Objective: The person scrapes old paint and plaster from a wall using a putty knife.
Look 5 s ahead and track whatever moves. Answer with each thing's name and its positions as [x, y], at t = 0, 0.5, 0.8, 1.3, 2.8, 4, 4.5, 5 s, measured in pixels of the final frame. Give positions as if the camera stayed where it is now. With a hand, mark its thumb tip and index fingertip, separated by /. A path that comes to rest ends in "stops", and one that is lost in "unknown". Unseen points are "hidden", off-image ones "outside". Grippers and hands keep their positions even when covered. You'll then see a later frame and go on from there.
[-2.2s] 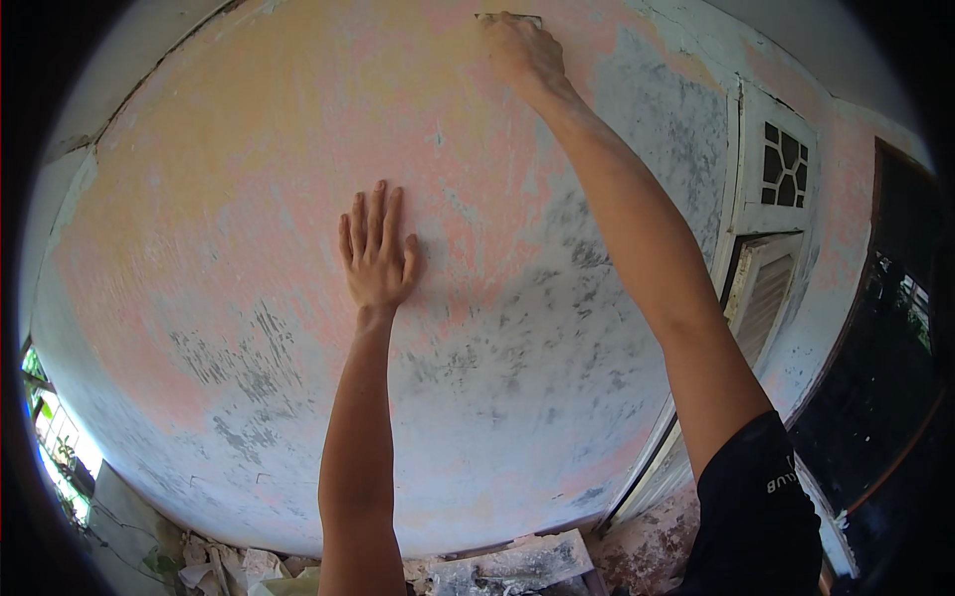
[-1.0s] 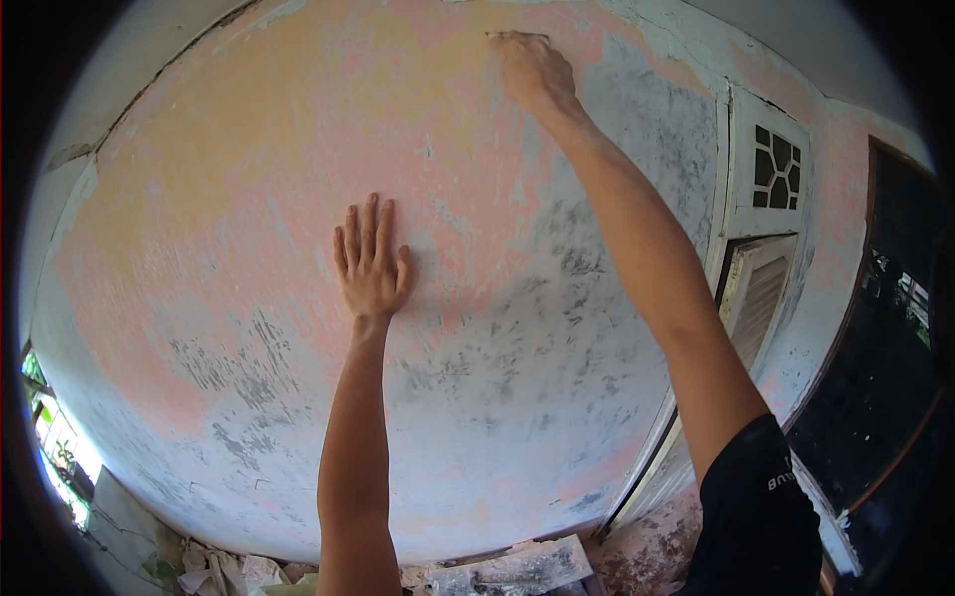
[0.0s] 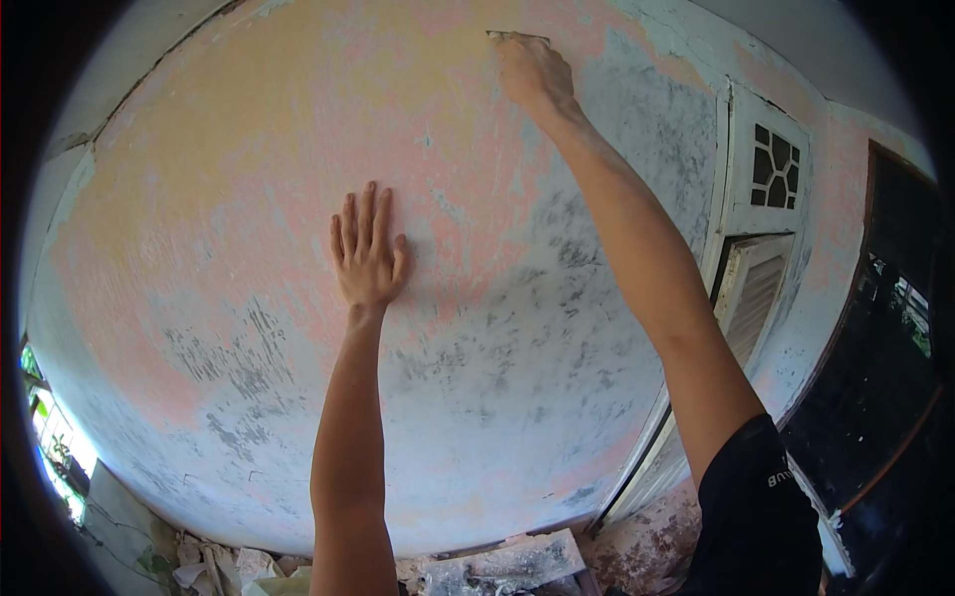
wooden-handled putty knife: [521, 40] [516, 32] [513, 12] [525, 16] [442, 513] outside outside [405, 562]
left hand: [396, 235]/[387, 191] [396, 237]/[387, 192] [394, 236]/[386, 192] [397, 236]/[388, 191] [421, 523]/[416, 512] outside outside [387, 581]/[393, 587]
right hand: [505, 50]/[502, 42] [502, 42]/[499, 36] [502, 26]/[499, 28] [508, 23]/[509, 24] [459, 498]/[430, 499] outside outside [432, 572]/[403, 552]

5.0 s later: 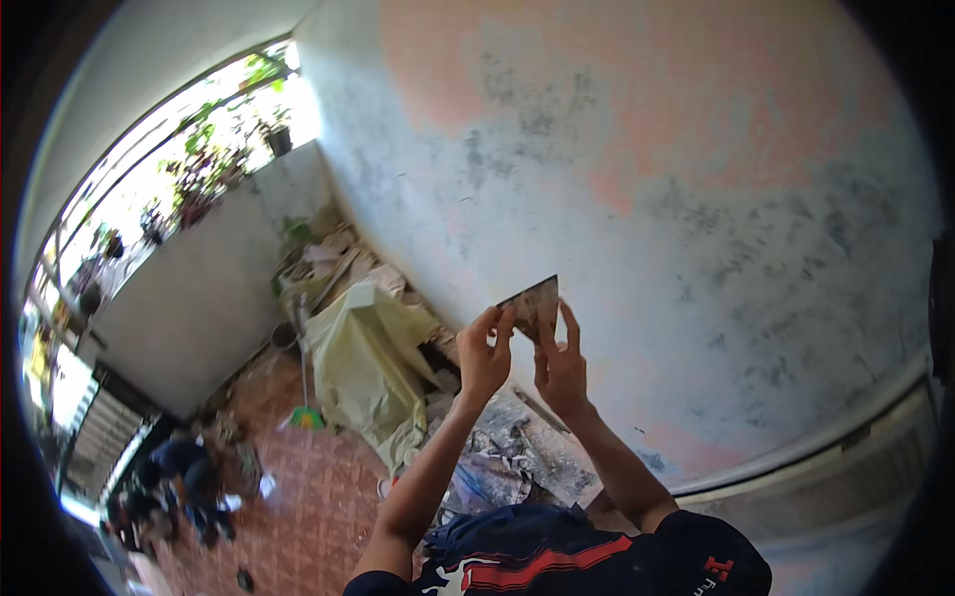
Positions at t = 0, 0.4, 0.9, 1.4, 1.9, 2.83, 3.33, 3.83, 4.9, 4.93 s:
wooden-handled putty knife: [537, 314] [643, 261] [733, 129] [727, 49] [725, 22] [727, 17] [724, 6] [729, 2] outside outside
left hand: [510, 310]/[505, 322] [622, 240]/[623, 252] [629, 107]/[597, 68] [619, 101]/[597, 68] stops
right hand: [541, 346]/[545, 306] [633, 296]/[650, 261] [736, 179]/[741, 137] [721, 85]/[721, 48] [720, 56]/[721, 24] [721, 33]/[716, 8] [718, 20]/outside [720, 11]/outside outside outside

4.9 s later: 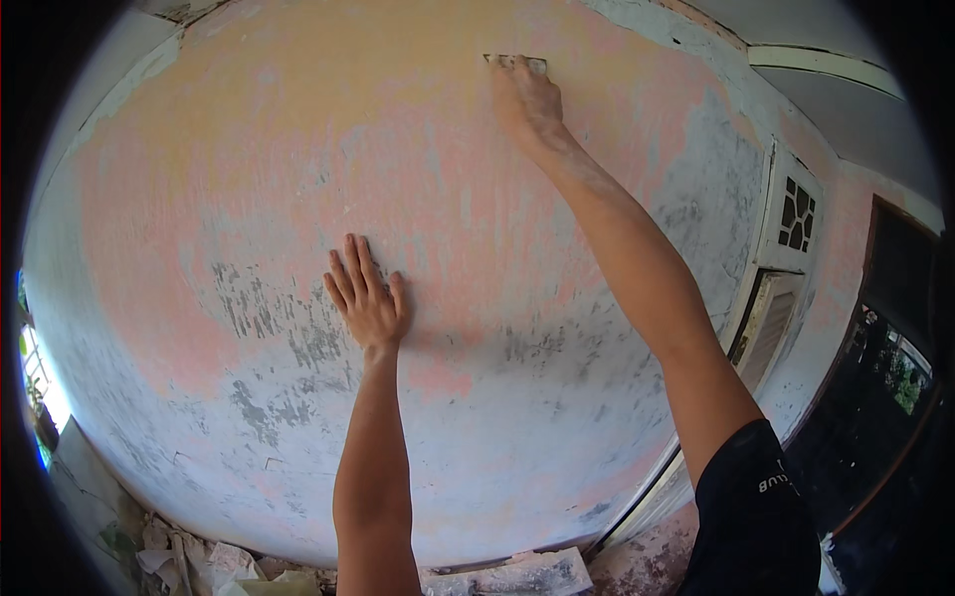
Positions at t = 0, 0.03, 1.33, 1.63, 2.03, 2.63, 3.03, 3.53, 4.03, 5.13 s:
wooden-handled putty knife: [518, 67] [517, 67] [528, 25] [524, 37] [540, 24] [554, 12] [550, 10] [536, 6] [532, 8] [581, 451]
right hand: [504, 79]/[502, 63] [505, 80]/[502, 63] [512, 36]/[511, 31] [511, 49]/[510, 44] [527, 31]/[526, 34] [539, 16]/[539, 19] [536, 15]/[536, 21] [522, 12]/[519, 12] [520, 18]/[517, 17] [591, 437]/[564, 432]

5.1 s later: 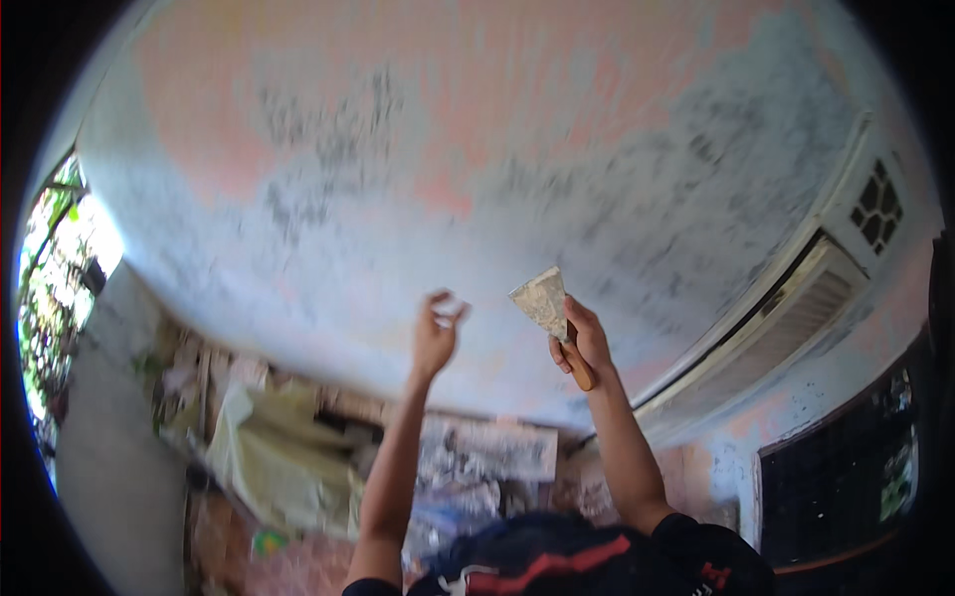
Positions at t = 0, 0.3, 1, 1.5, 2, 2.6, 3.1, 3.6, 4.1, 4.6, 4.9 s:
wooden-handled putty knife: [548, 310] [505, 399] [555, 403] [587, 399] [573, 396] [572, 395] [565, 376] [552, 356] [575, 369] [621, 314] [624, 303]
left hand: [463, 309]/[447, 293] [490, 392]/[490, 386] [549, 397]/[548, 393] [585, 401]/[583, 390] [542, 397]/[553, 375] [567, 400]/[561, 400] [560, 387]/[561, 390] [542, 353]/[552, 351] [569, 364]/[571, 372] [621, 308]/[620, 323] [618, 305]/[610, 314]
right hand: [559, 297]/[539, 285] [526, 387]/[509, 386] [562, 449]/[559, 446] [597, 447]/[585, 450] [599, 451]/[587, 447] [585, 446]/[602, 429] [579, 432]/[576, 426] [639, 380]/[634, 382] [607, 389]/[595, 389] [627, 321]/[603, 318] [635, 310]/[609, 308]

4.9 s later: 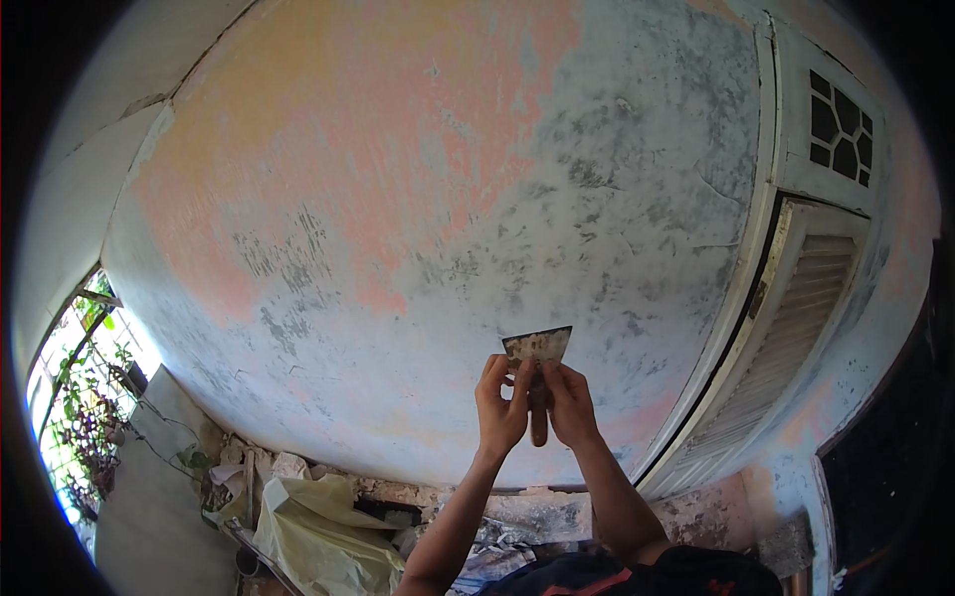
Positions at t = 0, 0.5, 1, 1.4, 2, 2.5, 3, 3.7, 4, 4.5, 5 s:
wooden-handled putty knife: [537, 358] [443, 441] outside outside outside outside outside outside outside outside outside
left hand: [526, 362]/[526, 372] [420, 448]/[423, 458] outside outside outside outside outside outside outside outside outside
right hand: [550, 362]/[526, 366] [447, 440]/[439, 455] outside outside outside outside outside outside outside outside outside

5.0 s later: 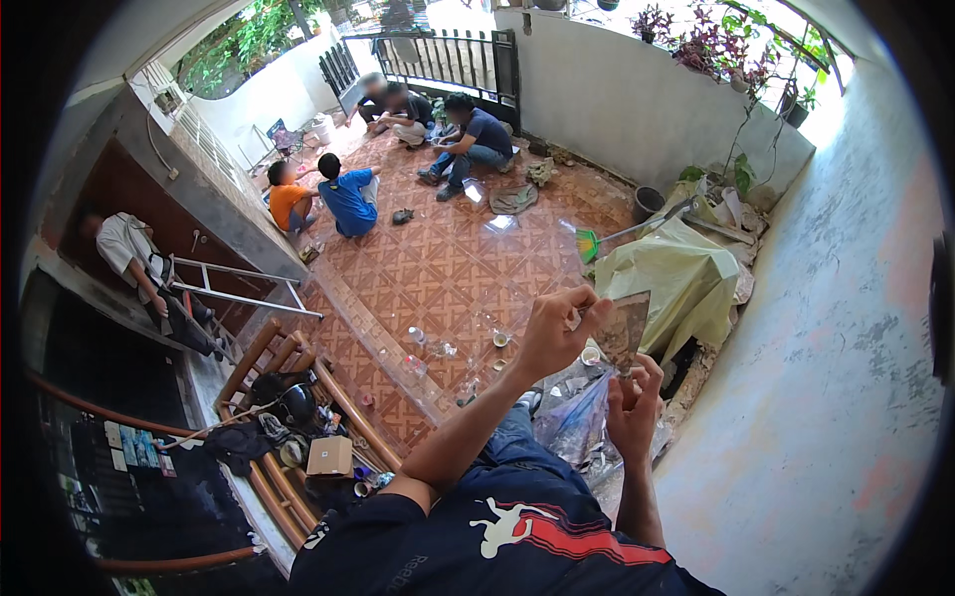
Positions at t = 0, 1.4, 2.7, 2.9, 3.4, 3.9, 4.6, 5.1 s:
wooden-handled putty knife: [622, 332] [740, 368] hidden hidden hidden hidden hidden hidden
left hand: [605, 306]/[595, 313] [729, 349]/[726, 354] unknown
right hand: [616, 377]/[632, 365] [727, 376]/[730, 373] unknown

